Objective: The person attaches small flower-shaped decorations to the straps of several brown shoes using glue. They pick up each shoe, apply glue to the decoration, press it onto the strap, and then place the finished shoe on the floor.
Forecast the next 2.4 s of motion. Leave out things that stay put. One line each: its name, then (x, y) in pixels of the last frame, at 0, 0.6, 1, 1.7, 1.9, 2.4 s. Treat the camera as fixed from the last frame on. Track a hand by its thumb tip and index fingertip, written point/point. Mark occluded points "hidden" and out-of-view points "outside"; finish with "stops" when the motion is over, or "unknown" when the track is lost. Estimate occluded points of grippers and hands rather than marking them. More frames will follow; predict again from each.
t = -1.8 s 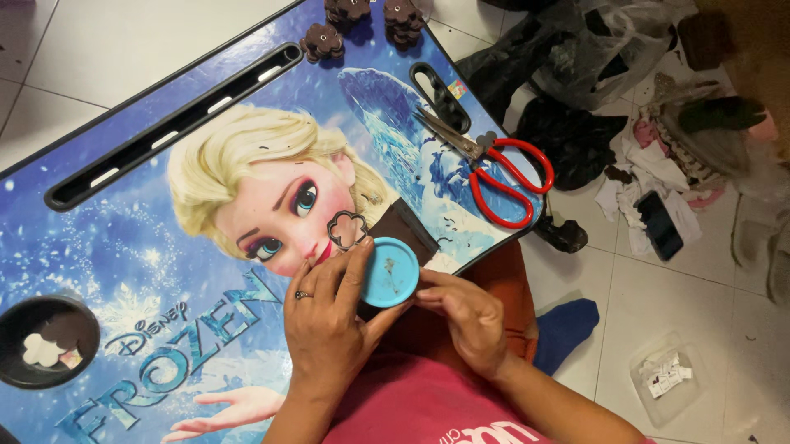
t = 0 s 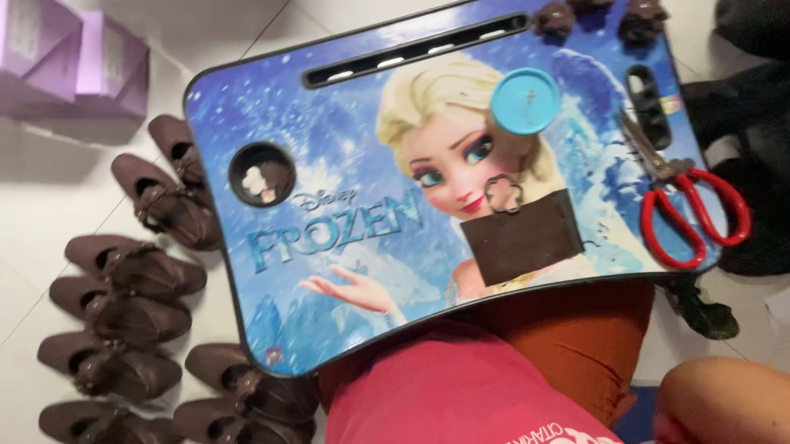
black-framed eyeglasses: hidden hidden hidden (429, 292) (414, 287) (418, 266)
left hand: (218, 313)/(100, 256) (247, 362)/(191, 320) (300, 382)/(271, 362) (342, 311)/(333, 290) (344, 301)/(336, 281) (354, 285)/(355, 263)

